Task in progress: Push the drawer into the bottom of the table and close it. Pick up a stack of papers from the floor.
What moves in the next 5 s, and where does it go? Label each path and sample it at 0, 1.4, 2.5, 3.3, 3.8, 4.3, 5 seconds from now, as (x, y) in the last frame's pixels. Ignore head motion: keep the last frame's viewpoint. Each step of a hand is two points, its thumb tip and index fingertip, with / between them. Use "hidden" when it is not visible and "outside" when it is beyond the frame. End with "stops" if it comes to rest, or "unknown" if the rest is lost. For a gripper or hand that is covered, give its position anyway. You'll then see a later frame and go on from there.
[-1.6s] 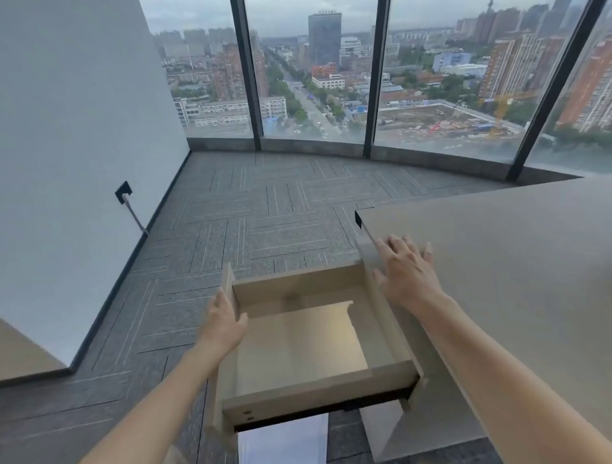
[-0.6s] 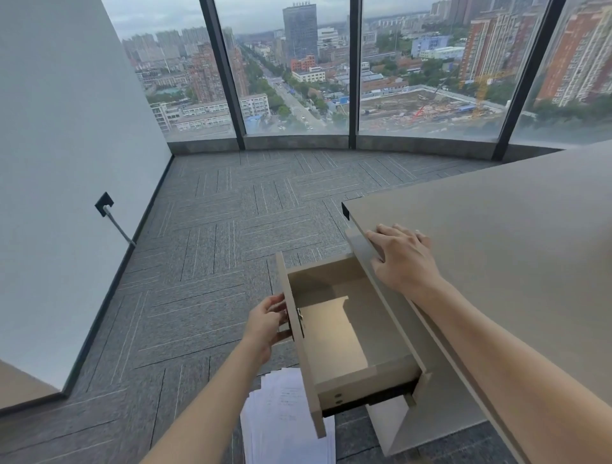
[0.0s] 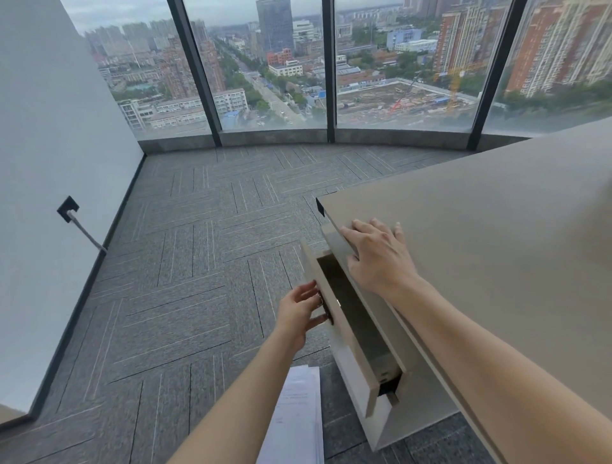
beige wooden drawer: (346, 327) (363, 313) (351, 306) stops
stack of white printed papers: (295, 421) (295, 421) (295, 421) (295, 421) (287, 437) (294, 440) (292, 440)
left hand: (324, 298)/(320, 286) (344, 294)/(344, 298) (189, 375)/(190, 374) (223, 413)/(217, 416) (237, 442)/(233, 445) (241, 448)/(238, 440) (253, 430)/(245, 427)
right hand: (353, 254)/(342, 224) (354, 254)/(341, 226) (227, 371)/(238, 332) (269, 393)/(281, 382) (294, 413)/(304, 405) (309, 414)/(312, 414) (295, 420)/(308, 401)

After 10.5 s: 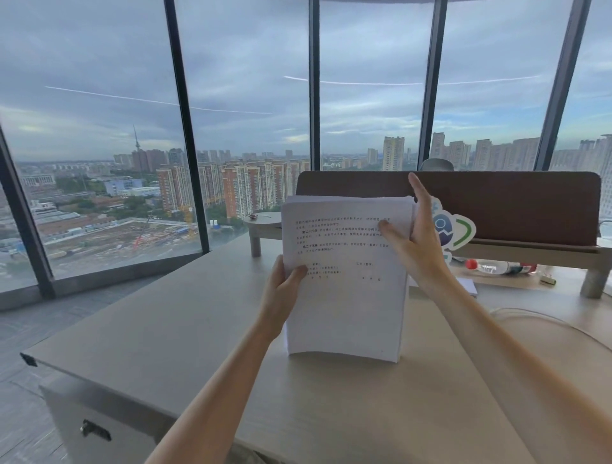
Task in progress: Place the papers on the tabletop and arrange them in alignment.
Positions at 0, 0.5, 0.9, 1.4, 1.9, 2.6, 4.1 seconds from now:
stack of white printed papers: (346, 277) (346, 278) (350, 279) (344, 273) (342, 271) (294, 279) (243, 277)
left hand: (302, 272)/(305, 254) (304, 275)/(308, 258) (308, 280)/(311, 267) (301, 277)/(300, 269) (302, 301)/(308, 285) (252, 298)/(262, 292) (207, 274)/(213, 271)
right hand: (377, 220)/(408, 173) (373, 213)/(370, 196) (381, 265)/(386, 252) (380, 264)/(384, 246) (376, 301)/(377, 287) (333, 289)/(323, 280) (268, 278)/(271, 272)

